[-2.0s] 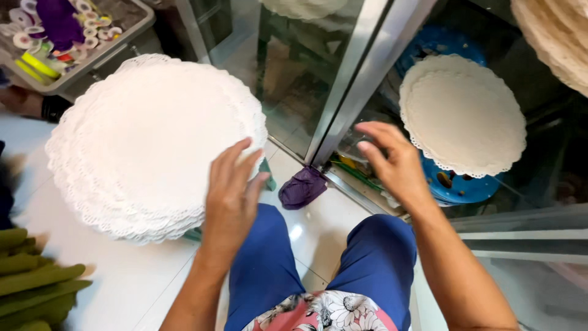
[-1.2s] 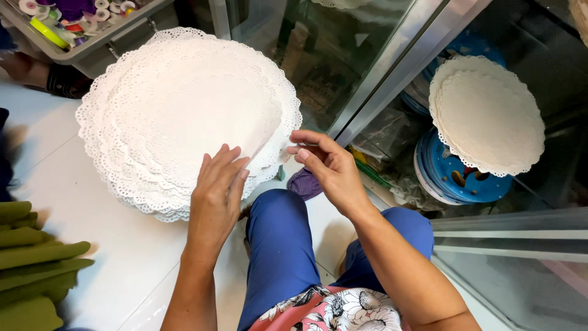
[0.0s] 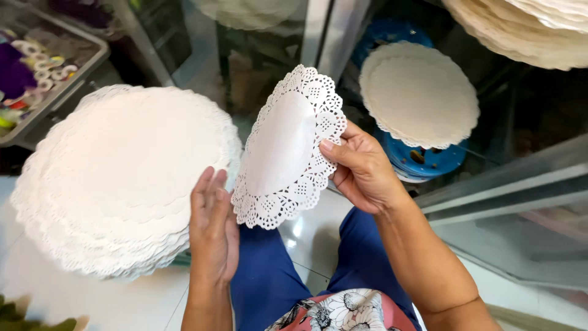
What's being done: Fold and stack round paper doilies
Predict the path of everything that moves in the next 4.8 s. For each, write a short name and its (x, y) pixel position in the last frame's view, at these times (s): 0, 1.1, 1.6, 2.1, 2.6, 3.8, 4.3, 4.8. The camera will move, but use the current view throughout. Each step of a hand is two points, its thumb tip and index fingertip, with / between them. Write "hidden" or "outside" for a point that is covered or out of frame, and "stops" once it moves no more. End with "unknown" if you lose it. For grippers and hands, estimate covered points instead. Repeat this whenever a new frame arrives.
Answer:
small white lace paper doily: (288, 147) (417, 98) (415, 105) (428, 97) stops
left hand: (222, 193)/(213, 170) (389, 109)/(389, 88) (385, 115)/(380, 92) (311, 158)/(308, 138) (165, 208)/(160, 195) (187, 194)/(185, 186) (179, 189)/(181, 190) (187, 220)/(188, 218)
right hand: (321, 147)/(312, 121) (462, 110)/(464, 92) (452, 116)/(451, 104) (406, 114)/(405, 98) (249, 169)/(223, 168) (223, 199)/(205, 196) (216, 196)/(201, 192) (216, 168)/(220, 153)

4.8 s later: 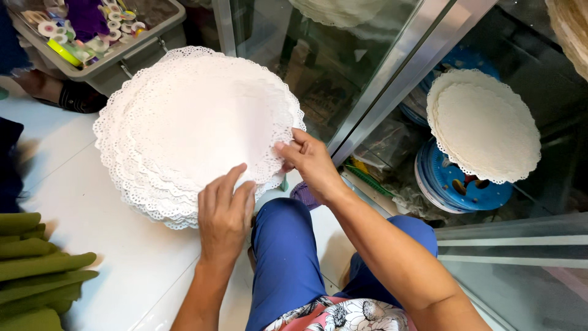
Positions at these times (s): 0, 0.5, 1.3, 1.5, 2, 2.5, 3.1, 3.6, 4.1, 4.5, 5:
small white lace paper doily: (235, 129) (259, 147) (435, 135) (481, 124) (480, 137) (488, 130) stops
small white lace paper doily: hidden hidden hidden hidden hidden hidden (226, 127) (226, 127) (220, 129) (231, 121) (263, 136)
left hand: (250, 187)/(250, 186) (236, 207)/(247, 194) (403, 168)/(381, 133) (449, 143)/(440, 103) (445, 132)/(451, 122) (441, 143)/(444, 126) (303, 162)/(307, 150) (247, 184)/(237, 161) (244, 174)/(238, 164) (233, 163)/(233, 162) (258, 185)/(260, 178)
right hand: (279, 147)/(282, 134) (305, 154)/(297, 144) (482, 163)/(503, 137) (513, 158)/(518, 142) (516, 156)/(519, 148) (511, 160)/(521, 148) (372, 148)/(370, 133) (280, 169)/(268, 163) (278, 168)/(269, 154) (284, 171)/(275, 161) (328, 145)/(319, 155)

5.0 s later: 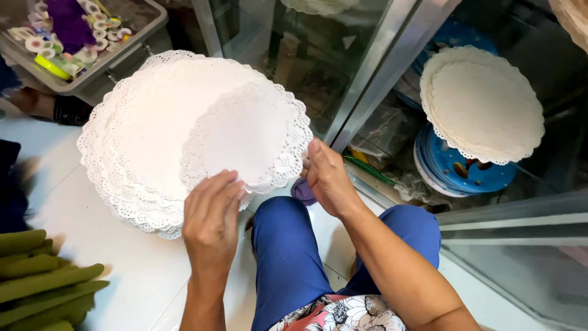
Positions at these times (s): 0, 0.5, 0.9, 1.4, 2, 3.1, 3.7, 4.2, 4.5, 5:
small white lace paper doily: (246, 140) (276, 122) (336, 121) (453, 147) (488, 112) stops
left hand: (241, 192)/(241, 186) (300, 209)/(303, 200) (301, 172)/(297, 136) (420, 169)/(404, 137) (460, 118)/(464, 99) (465, 130)/(459, 101) (406, 156)/(410, 131) (287, 174)/(282, 150) (270, 185)/(251, 154) (268, 186)/(255, 166)
right hand: (312, 144)/(305, 155) (328, 141)/(322, 120) (422, 148)/(414, 121) (511, 158)/(511, 139) (533, 130)/(549, 114) (488, 129)/(499, 113) (493, 126)/(507, 106) (385, 144)/(385, 116) (316, 168)/(308, 148) (290, 174)/(284, 162)

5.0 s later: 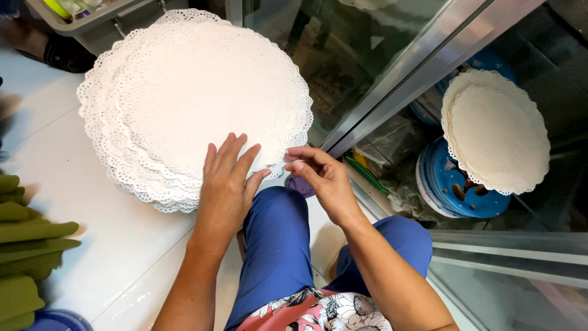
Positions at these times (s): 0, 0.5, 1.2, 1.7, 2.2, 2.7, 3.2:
left hand: (268, 171)/(258, 148) (267, 168)/(259, 153) (270, 167)/(262, 152) (275, 162)/(263, 151) (273, 158)/(268, 146) (269, 161)/(272, 157) (266, 170)/(267, 170)
right hand: (294, 163)/(289, 150) (289, 167)/(286, 152) (289, 167)/(286, 149) (289, 167)/(286, 148) (289, 168)/(287, 151) (291, 169)/(289, 151) (307, 162)/(289, 146)

